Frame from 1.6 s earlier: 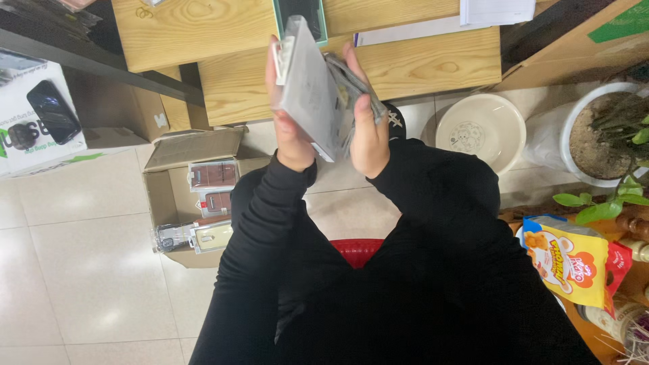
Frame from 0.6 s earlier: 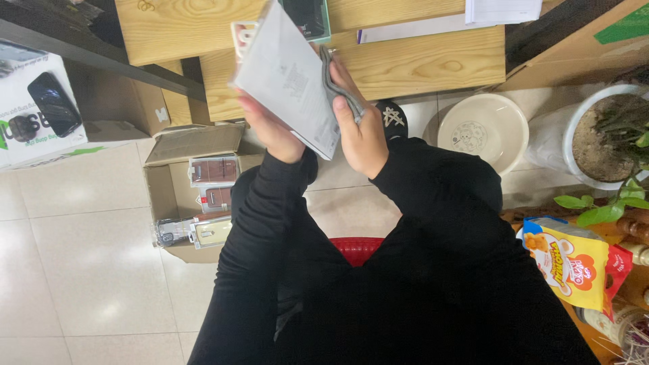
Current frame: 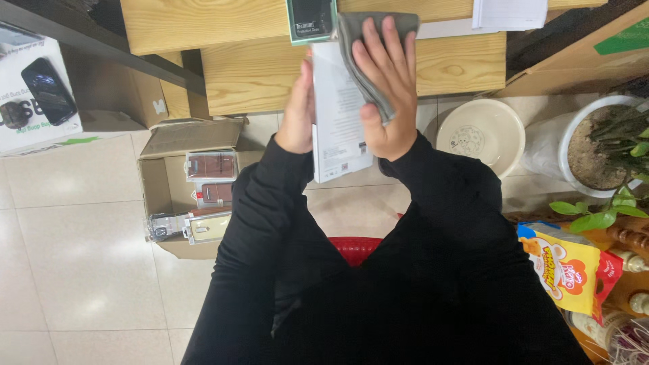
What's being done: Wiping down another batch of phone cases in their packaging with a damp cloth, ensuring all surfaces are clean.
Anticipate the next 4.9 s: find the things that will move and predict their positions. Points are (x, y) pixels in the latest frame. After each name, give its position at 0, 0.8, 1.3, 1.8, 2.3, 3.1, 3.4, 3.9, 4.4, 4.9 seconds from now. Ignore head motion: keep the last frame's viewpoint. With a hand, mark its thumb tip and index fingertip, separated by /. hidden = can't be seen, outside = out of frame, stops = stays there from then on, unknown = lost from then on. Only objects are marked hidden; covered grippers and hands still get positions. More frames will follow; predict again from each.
white boxed black phone case: (340, 112) (335, 106) (288, 81) (306, 82) (346, 131) (288, 81) (279, 73) (278, 70) (285, 70) (273, 65)
gray cleaning cloth: (373, 56) (337, 101) (310, 150) (410, 73) (347, 69) (303, 139) (323, 121) (367, 104) (329, 110) (315, 163)
left hand: (306, 65)/(352, 48) (286, 62)/(342, 59) (225, 41)/(306, 25) (252, 41)/(315, 31) (322, 68)/(348, 51) (230, 44)/(301, 36) (222, 44)/(294, 33) (212, 57)/(259, 33) (224, 64)/(265, 35) (206, 76)/(238, 43)
right hand: (371, 114)/(356, 49) (317, 169)/(293, 122) (302, 208)/(279, 177) (477, 71)/(437, 43) (323, 137)/(324, 60) (306, 178)/(284, 152) (329, 151)/(308, 132) (373, 135)/(361, 93) (321, 146)/(311, 113) (331, 150)/(310, 128)

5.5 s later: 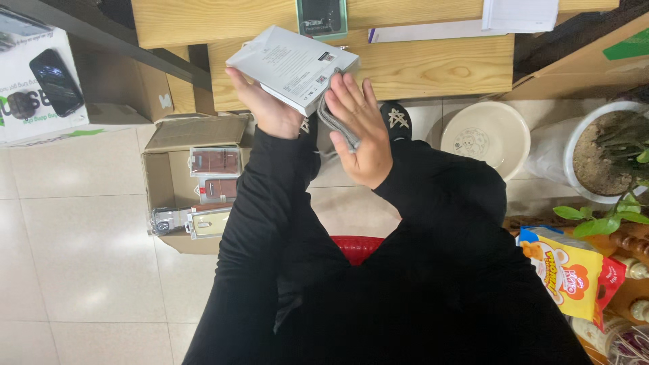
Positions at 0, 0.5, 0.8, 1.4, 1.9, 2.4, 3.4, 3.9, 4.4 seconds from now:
white boxed black phone case: (292, 67) (285, 67) (272, 64) (284, 69) (242, 75) (298, 53) (326, 27) (318, 12) (325, 3)
gray cleaning cloth: (336, 120) (365, 102) (360, 107) (372, 90) (333, 134) (345, 111) (372, 104) (415, 74) (417, 72)
left hand: (229, 74)/(264, 43) (217, 76)/(243, 43) (208, 100)/(218, 40) (232, 119)/(231, 44) (227, 141)/(178, 61) (290, 44)/(218, 22) (295, 37)/(282, 6) outside outside
right hand: (335, 134)/(329, 99) (390, 97)/(377, 74) (366, 103)/(354, 80) (397, 75)/(375, 58) (358, 112)/(336, 99) (341, 119)/(334, 120) (397, 74)/(373, 57) (453, 45)/(449, 48) (457, 43)/(448, 42)

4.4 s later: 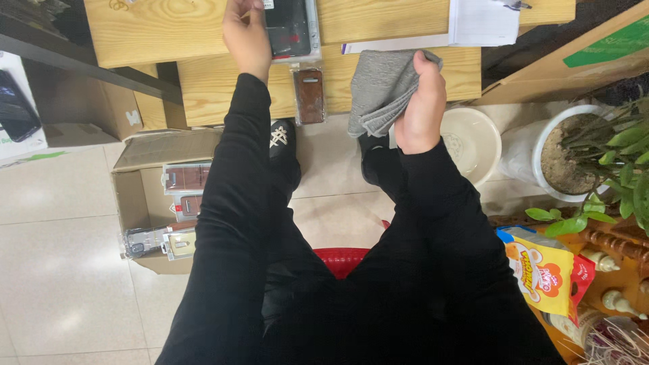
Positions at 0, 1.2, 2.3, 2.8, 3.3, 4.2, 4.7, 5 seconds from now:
white boxed black phone case: (290, 22) (277, 17) stops
gray cleaning cloth: (385, 89) (361, 72) (388, 59) (393, 61) (410, 49) (395, 52) (344, 61) (327, 78)
brown phone case in plastic sleeve: (310, 94) (310, 94) (320, 102) (335, 108) (350, 117) (311, 103) (318, 151) (296, 147)
left hand: outside (344, 52)/(341, 53) (318, 119)/(296, 97) (319, 109)/(314, 109) (356, 112)/(347, 105) (313, 91)/(330, 76) (341, 115)/(360, 94) (313, 104)/(336, 80)
right hand: (421, 61)/(413, 60) (388, 56)/(373, 47) (410, 43)/(402, 54) (414, 43)/(405, 53) (433, 29)/(420, 30) (418, 48)/(405, 41) (330, 115)/(337, 60) (318, 132)/(312, 83)

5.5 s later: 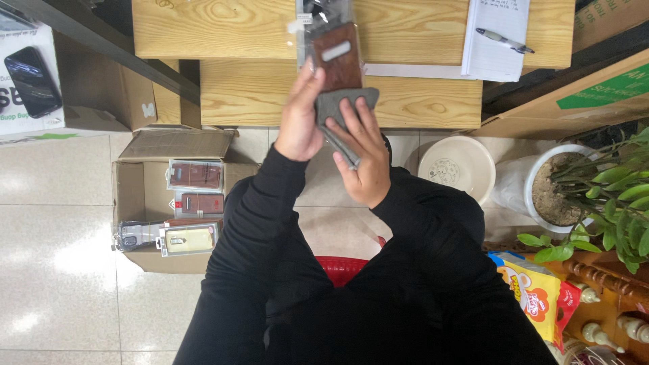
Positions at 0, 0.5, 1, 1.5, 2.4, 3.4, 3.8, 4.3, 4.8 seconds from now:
gray cleaning cloth: (345, 117) (369, 122) (410, 107) (410, 107) (333, 113) (403, 101) (392, 114) stops
brown phone case in plastic sleeve: (339, 69) (322, 68) (366, 113) (368, 116) (311, 65) (347, 91) (341, 84) stops
left hand: (321, 75)/(329, 51) (299, 62)/(304, 37) (349, 99)/(358, 79) (373, 122)/(380, 93) (286, 57)/(325, 44) (373, 109)/(372, 121) (365, 105)/(365, 114) (365, 108)/(367, 106) (354, 119)/(354, 122)
right hand: (337, 154)/(330, 125) (394, 101)/(383, 109) (397, 88)/(395, 91) (403, 90)/(401, 95) (315, 161)/(308, 134) (420, 102)/(404, 95) (416, 104)/(400, 96) (411, 105)/(400, 99) (413, 105)/(393, 99)

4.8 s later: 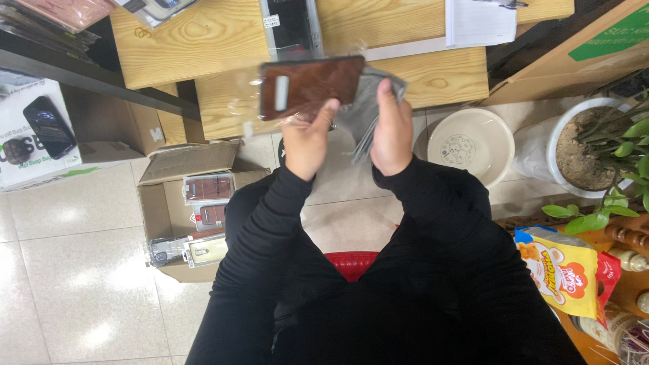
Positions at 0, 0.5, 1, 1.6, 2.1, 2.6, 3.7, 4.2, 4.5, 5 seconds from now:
gray cleaning cloth: (370, 106) (389, 69) (366, 92) (378, 77) (358, 97) (369, 60) (349, 119) (319, 139) (303, 147) (345, 85)
brown phone case in plastic sleeve: (310, 87) (330, 83) (328, 91) (330, 84) (315, 80) (346, 105) (285, 85) (304, 92) (301, 89) (329, 132)
left hand: (332, 115)/(334, 118) (343, 115)/(343, 122) (349, 122)/(353, 112) (336, 108)/(329, 102) (326, 101)/(321, 79) (333, 99)/(339, 86) (262, 74)/(290, 60) (304, 87)/(314, 100) (289, 86)/(301, 61) (334, 104)/(343, 84)
right hand: (389, 91)/(371, 88) (400, 100)/(391, 58) (363, 93)/(353, 65) (392, 79)/(382, 52) (352, 97)/(338, 85) (367, 124)/(357, 61) (382, 111)/(382, 93) (322, 177)/(301, 137) (310, 185)/(288, 151) (345, 106)/(337, 72)

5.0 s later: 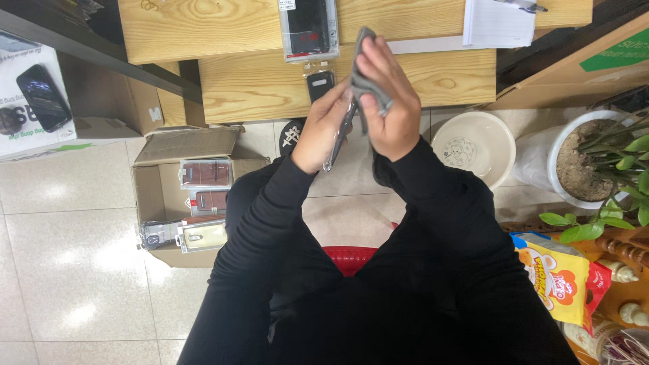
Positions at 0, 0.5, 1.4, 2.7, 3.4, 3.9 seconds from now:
gray cleaning cloth: (367, 76) (327, 140) (370, 88) (377, 81) (356, 77) (348, 78)
brown phone case in plastic sleeve: (343, 124) (309, 76) (353, 138) (345, 105) (347, 144) (348, 136)
left hand: (351, 96)/(360, 75) (300, 67)/(298, 44) (366, 127)/(377, 105) (350, 115)/(363, 90) (337, 127)/(350, 119) (351, 122)/(356, 103)
right hand: (366, 98)/(360, 62) (328, 167)/(316, 130) (383, 110)/(360, 75) (365, 107)/(362, 72) (345, 127)/(329, 96) (352, 118)/(342, 86)

